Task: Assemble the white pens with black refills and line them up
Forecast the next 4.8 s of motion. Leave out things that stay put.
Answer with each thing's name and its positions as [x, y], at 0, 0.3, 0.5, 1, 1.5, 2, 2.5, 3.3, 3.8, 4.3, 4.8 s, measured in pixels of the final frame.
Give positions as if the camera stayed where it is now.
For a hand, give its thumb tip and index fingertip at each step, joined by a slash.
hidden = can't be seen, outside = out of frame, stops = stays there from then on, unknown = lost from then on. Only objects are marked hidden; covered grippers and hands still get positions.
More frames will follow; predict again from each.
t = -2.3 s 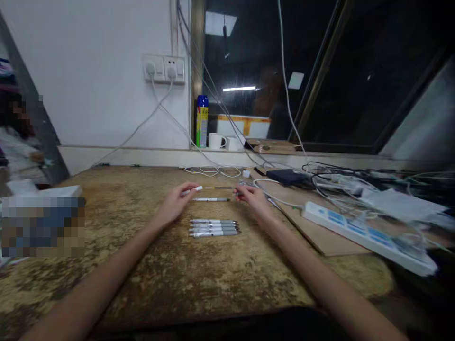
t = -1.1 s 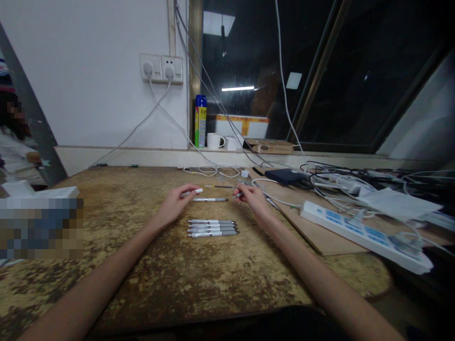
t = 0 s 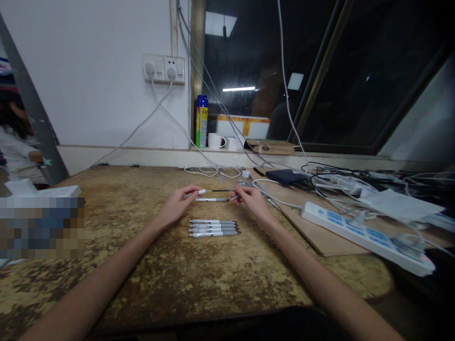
white pen: [196, 193] [201, 197] [202, 199] [199, 196] [202, 198] [209, 199] stops
left hand: [200, 192]/[206, 192] [205, 199]/[210, 196] [206, 201]/[211, 198] [204, 198]/[209, 196] [206, 199]/[211, 197] [209, 202]/[214, 199] stops
right hand: [234, 185]/[231, 197] [224, 195]/[222, 197] [223, 196]/[222, 201] [234, 190]/[229, 190] [232, 191]/[228, 190] [219, 199]/[218, 197] [224, 196]/[221, 195] stops

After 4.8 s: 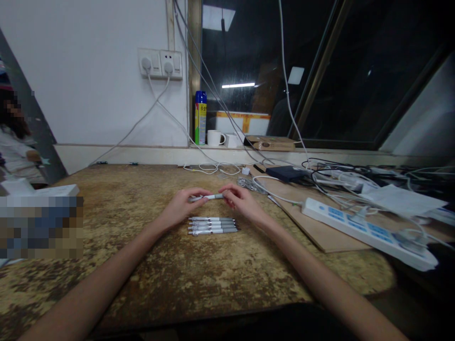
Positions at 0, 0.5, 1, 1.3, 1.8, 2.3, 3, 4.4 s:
white pen: [210, 197] [209, 197] [210, 185] [220, 193] [242, 191] stops
left hand: [208, 200]/[214, 197] [210, 200]/[212, 195] [211, 190]/[214, 194] [214, 193]/[219, 194] [199, 191]/[203, 197] [199, 195]/[203, 201] [202, 200]/[203, 207] [202, 200]/[204, 207]
right hand: [223, 193]/[220, 194] [225, 191]/[218, 190] [220, 189]/[213, 184] [231, 178]/[225, 181] [258, 170]/[259, 172] stops

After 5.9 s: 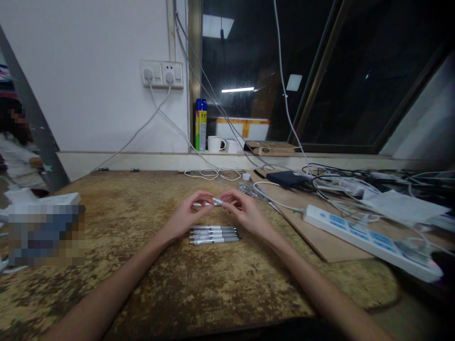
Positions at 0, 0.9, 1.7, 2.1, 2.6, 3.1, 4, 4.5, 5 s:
white pen: [213, 202] [211, 220] [212, 226] stops
left hand: [213, 206]/[215, 198] [200, 220]/[203, 220] [201, 223]/[205, 224] [199, 204]/[205, 204] [210, 205]/[209, 205] [214, 202]/[214, 203] [208, 203]/[207, 214] [213, 204]/[211, 210] [213, 205]/[212, 211]
right hand: [222, 204]/[219, 200] [226, 219]/[224, 221] [230, 218]/[224, 222] [234, 211]/[228, 215] [236, 208]/[231, 203] [227, 209]/[227, 210] [233, 208]/[226, 209] [222, 209]/[222, 207] [222, 208]/[223, 210]

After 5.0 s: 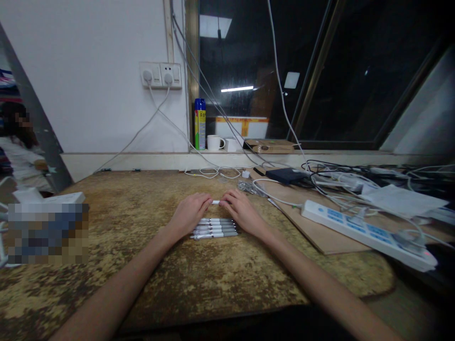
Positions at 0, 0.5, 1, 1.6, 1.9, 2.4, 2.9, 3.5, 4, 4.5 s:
white pen: [215, 202] [215, 202] [214, 202] [213, 204] [214, 203] [214, 202] [212, 201] [204, 198] [197, 196] [200, 198]
left hand: [212, 201]/[212, 207] [211, 201]/[211, 208] [210, 201]/[210, 209] [210, 200]/[211, 214] [211, 199]/[213, 211] [211, 198]/[213, 210] [215, 202]/[218, 204] [207, 198]/[217, 193] [202, 196]/[210, 194] [206, 200]/[215, 196]
right hand: [221, 204]/[222, 206] [219, 206]/[220, 204] [220, 202]/[219, 206] [222, 204]/[220, 204] [223, 202]/[221, 203] [224, 200]/[222, 204] [224, 201]/[221, 203] [225, 194]/[221, 193] [233, 189]/[230, 190] [226, 193]/[223, 200]

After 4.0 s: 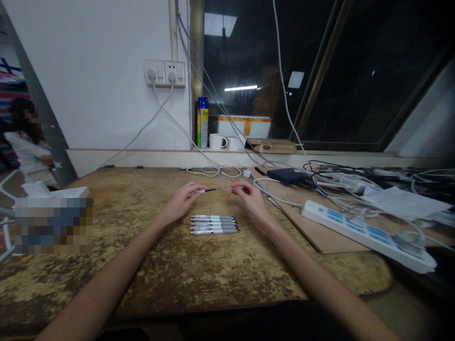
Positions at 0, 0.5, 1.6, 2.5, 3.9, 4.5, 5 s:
black pen refill: [210, 190] [216, 193] [219, 186] stops
right hand: [233, 187]/[231, 187] [226, 190]/[223, 198] [232, 188]/[231, 189] stops

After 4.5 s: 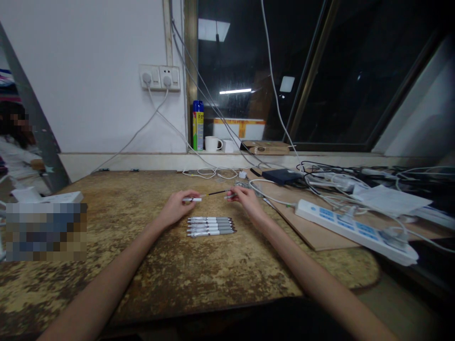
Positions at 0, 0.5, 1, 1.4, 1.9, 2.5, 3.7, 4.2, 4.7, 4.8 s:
left hand: [195, 203]/[202, 197] [196, 204]/[203, 198] [196, 202]/[201, 196] [197, 195]/[198, 193] [198, 195]/[200, 192] [204, 203]/[207, 199] stops
right hand: [231, 187]/[227, 193] [231, 186]/[228, 193] [230, 187]/[227, 191] [230, 186]/[228, 190] [231, 184]/[228, 192] [220, 194]/[220, 198] [220, 196]/[220, 199] [219, 197]/[219, 200] [222, 192]/[219, 202] [224, 191]/[221, 198]

